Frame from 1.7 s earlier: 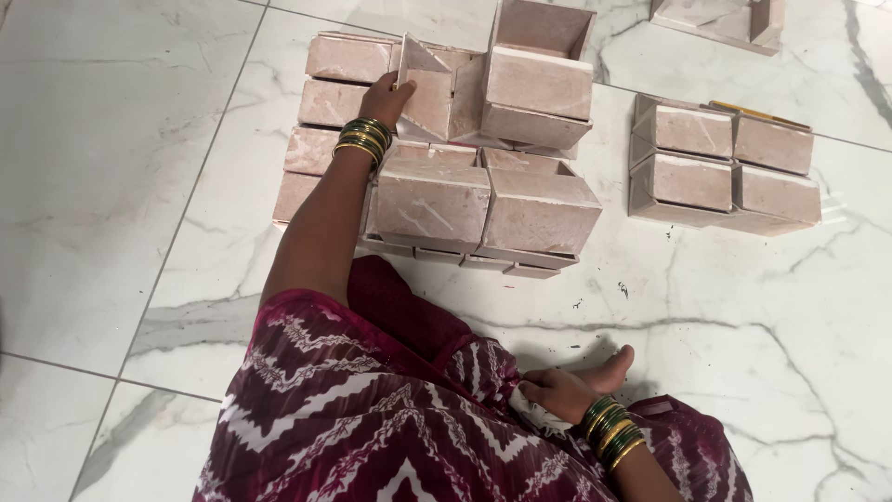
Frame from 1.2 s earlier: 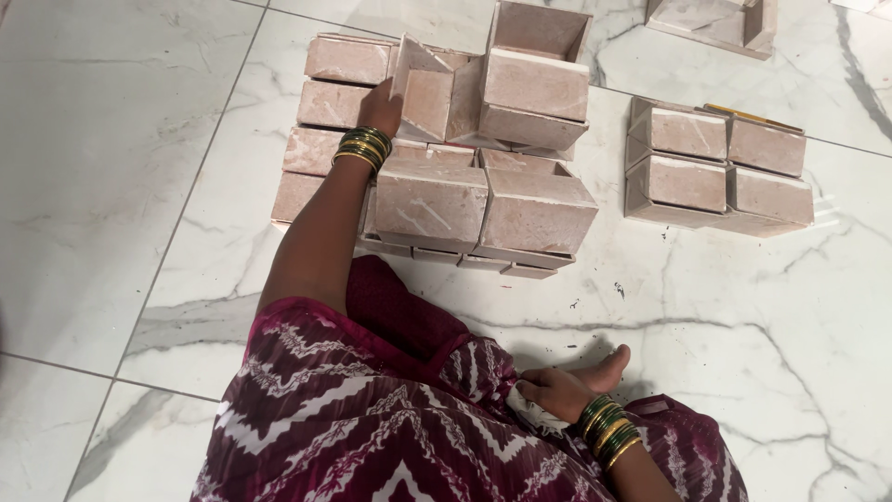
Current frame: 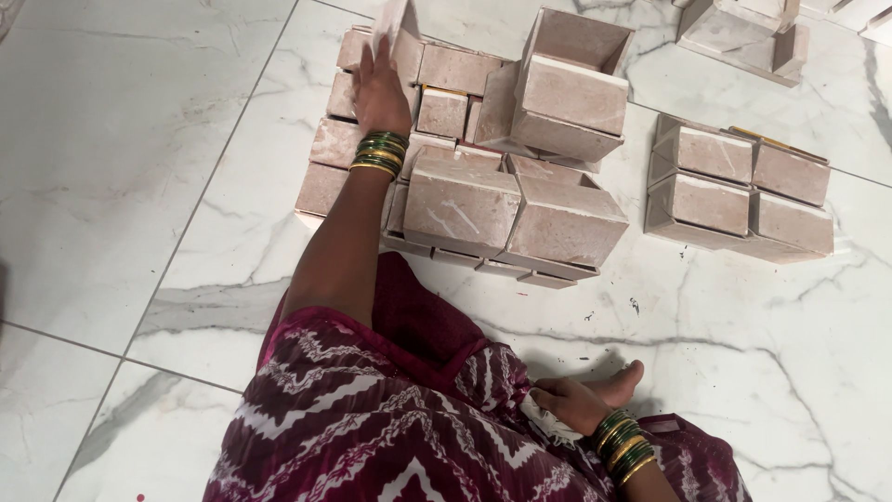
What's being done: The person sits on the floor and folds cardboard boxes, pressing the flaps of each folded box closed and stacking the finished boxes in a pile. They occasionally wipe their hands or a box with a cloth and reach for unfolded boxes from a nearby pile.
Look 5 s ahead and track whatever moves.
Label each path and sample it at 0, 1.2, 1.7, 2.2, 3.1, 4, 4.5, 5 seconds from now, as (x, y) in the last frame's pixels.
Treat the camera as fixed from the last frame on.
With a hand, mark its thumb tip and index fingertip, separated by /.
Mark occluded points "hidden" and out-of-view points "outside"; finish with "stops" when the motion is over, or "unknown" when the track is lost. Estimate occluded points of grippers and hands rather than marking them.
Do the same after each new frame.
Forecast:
pink marbled triangular box: (396, 39) (443, 85) (454, 90) stops
pink marbled triangular box: (573, 95) (573, 95) (573, 95) (573, 95) (573, 95) (576, 85) (483, 16) (398, 45)
crumpled off-white cloth: (549, 417) (554, 428) (555, 431) (548, 425) (586, 367) (520, 381) (530, 382) (535, 384)
left hand: (392, 60)/(384, 27) (454, 106)/(410, 69) (462, 104)/(432, 85) (449, 83)/(428, 70) (575, 357)/(587, 341) (516, 115)/(568, 45) (466, 82)/outside (415, 93)/(354, 29)
right hand: (534, 392)/(532, 393) (535, 398)/(537, 410) (540, 401)/(539, 411) (537, 396)/(539, 409) (604, 341)/(589, 320) (516, 367)/(514, 353) (525, 371)/(525, 358) (529, 373)/(530, 361)

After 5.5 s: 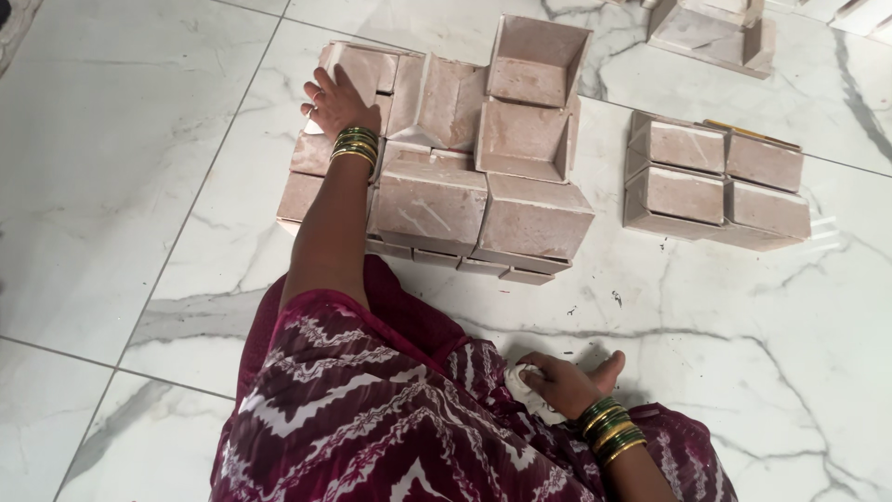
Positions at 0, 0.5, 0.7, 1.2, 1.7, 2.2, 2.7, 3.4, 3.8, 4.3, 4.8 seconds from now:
pink marbled triangular box: (525, 139) (525, 139) (525, 139) (525, 139) (525, 139) (518, 120) (545, 326) (527, 336) (544, 345) (300, 128) (352, 153)
crumpled off-white cloth: (530, 390) (539, 395) (541, 396) (537, 398) (526, 389) (541, 336) (579, 373) (577, 346) (579, 344) stops
left hand: (376, 111)/(329, 64) (372, 114)/(321, 90) (381, 110)/(335, 87) (398, 86)/(359, 58) (495, 137)/(474, 121) (460, 128)/(439, 100) (489, 263)/(531, 290) (525, 320)/(549, 329) (539, 385)/(532, 282) (341, 147)/(263, 111) (385, 178)/(341, 135)
right hand: (526, 379)/(529, 369) (531, 381)/(529, 369) (534, 380)/(530, 369) (533, 381)/(531, 372) (522, 376)/(523, 361) (551, 315)/(544, 308) (610, 307)/(586, 307) (601, 315)/(590, 328) (605, 343)/(603, 326) (602, 334)/(596, 321) (598, 332)/(591, 322)

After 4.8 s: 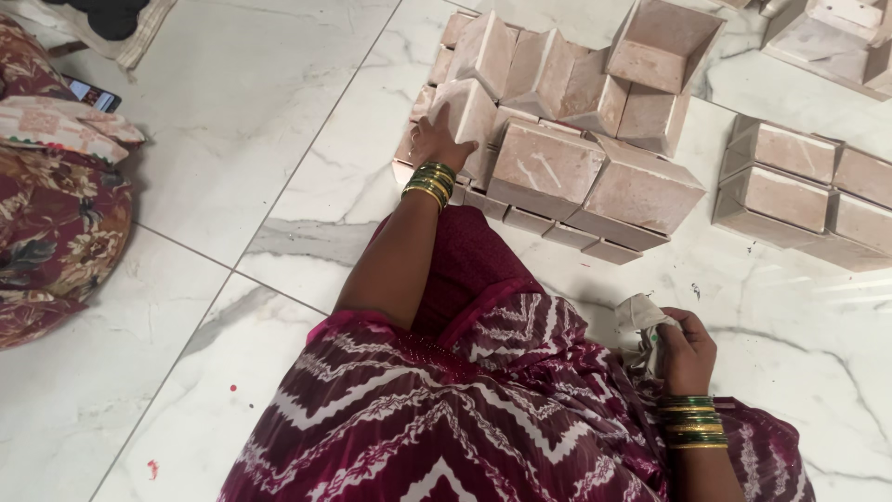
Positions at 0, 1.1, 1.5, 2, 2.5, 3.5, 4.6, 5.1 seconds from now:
pink marbled triangular box: (663, 45) (663, 45) (663, 45) (663, 45) (663, 45) (663, 45) (639, 51) (682, 213)
crumpled off-white cloth: (641, 328) (627, 329) (618, 332) (608, 335) (595, 354) (599, 363) (560, 352) (604, 326)
left hand: (476, 148)/(443, 102) (481, 149)/(437, 107) (474, 130)/(439, 97) (478, 127)/(445, 97) (473, 119)/(443, 85) (525, 191)/(504, 128) (632, 55)/(607, 22) (609, 246)/(622, 181)
right hand: (665, 325)/(659, 315) (643, 325)/(637, 315) (632, 328)/(629, 320) (625, 331)/(624, 323) (591, 362)/(590, 333) (606, 363)/(596, 343) (569, 358)/(558, 343) (658, 311)/(614, 290)

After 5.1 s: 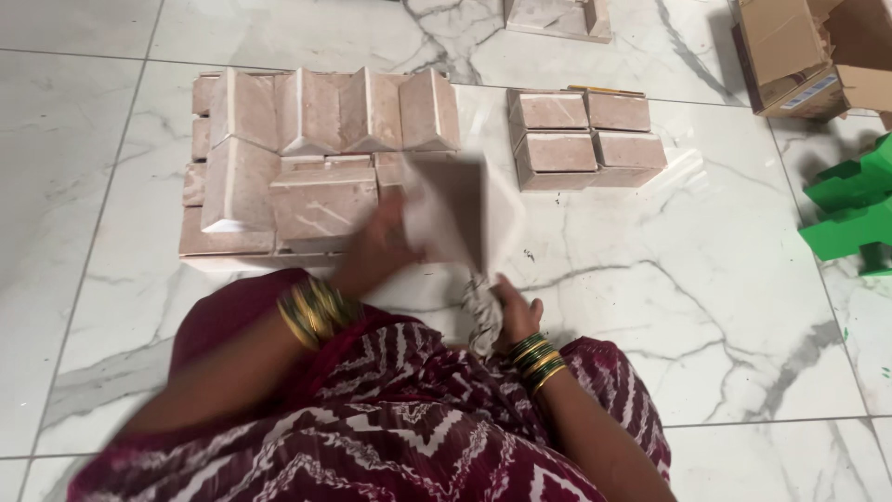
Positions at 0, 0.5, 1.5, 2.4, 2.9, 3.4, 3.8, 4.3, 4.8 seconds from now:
pink marbled triangular box: (463, 209) (498, 305) (467, 285) (511, 292) (353, 167) (222, 71) (282, 105) (300, 114) (296, 115)
crumpled off-white cloth: (481, 314) (493, 347) (509, 319) (535, 333) (524, 319) (501, 331) (499, 347) stops
left hand: (431, 254)/(421, 190) (467, 356)/(468, 329) (437, 309)/(460, 298) (483, 326)/(481, 285) (333, 203)/(282, 160) (238, 111)/(180, 79) (276, 119)/(274, 66) (296, 109)/(261, 51) (337, 128)/(256, 52)
right hand: (515, 282)/(478, 277) (509, 277)/(484, 266) (511, 301)/(510, 287) (553, 281)/(531, 269) (536, 279)/(521, 284) (493, 309)/(501, 309) (483, 333)/(490, 328) (484, 345)/(492, 335) (483, 340)/(488, 336)

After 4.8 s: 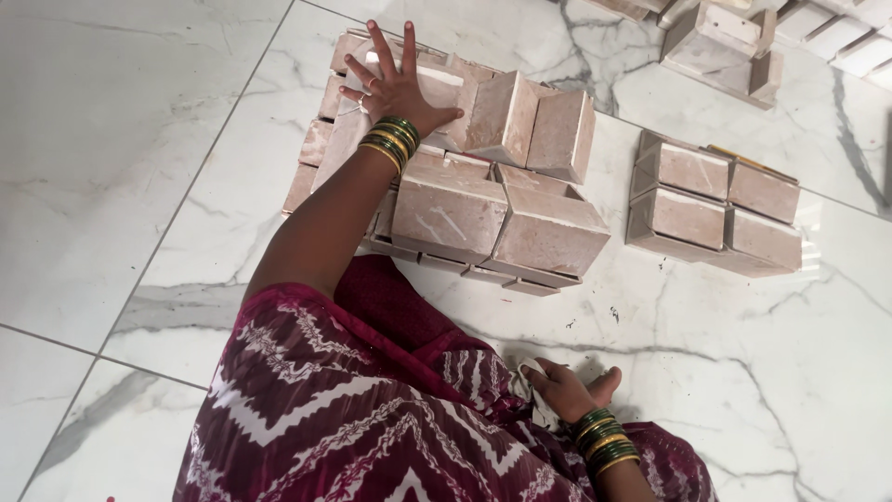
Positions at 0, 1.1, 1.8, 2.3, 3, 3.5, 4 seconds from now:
pink marbled triangular box: (422, 95) (330, 109) (305, 117) (349, 78) (425, 50) (428, 64) hidden
left hand: (456, 119)/(406, 20) (370, 117)/(282, 83) (350, 113)/(267, 99) (395, 91)/(312, 35) (456, 73)/(409, 6) (459, 96)/(407, 22) unknown
right hand: (526, 373)/(529, 368) (528, 360)/(536, 349) (536, 361)/(549, 347) (535, 371)/(549, 356) (527, 379)/(533, 366) stops

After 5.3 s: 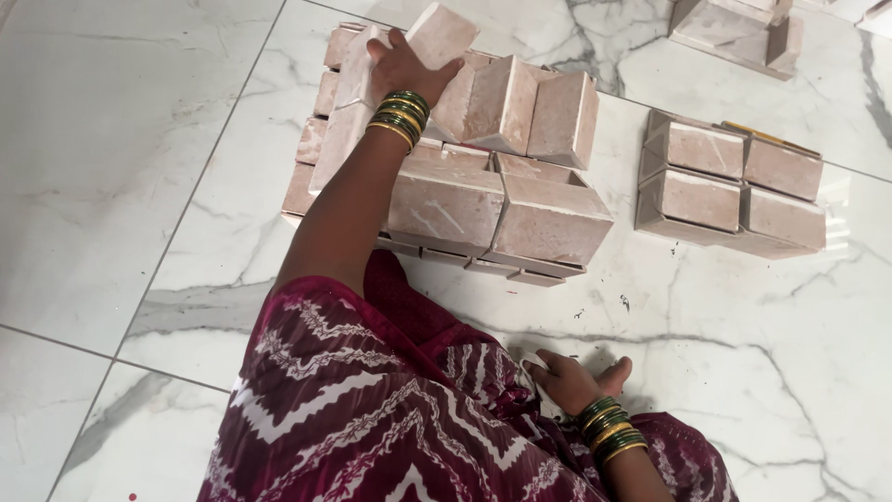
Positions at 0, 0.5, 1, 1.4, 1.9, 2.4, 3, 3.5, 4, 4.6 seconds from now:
pink marbled triangular box: (436, 39) (423, 63) (423, 65) (424, 59) (413, 35) (395, 44) (399, 52) stops
left hand: (463, 65)/(390, 33) (433, 71)/(393, 57) (457, 81)/(393, 7) (455, 101)/(397, 16) (442, 93)/(407, 13) (423, 60)/(362, 5) (414, 49)/(369, 31) (408, 46)/(369, 32) (414, 52)/(377, 26) (355, 50)/(338, 32)

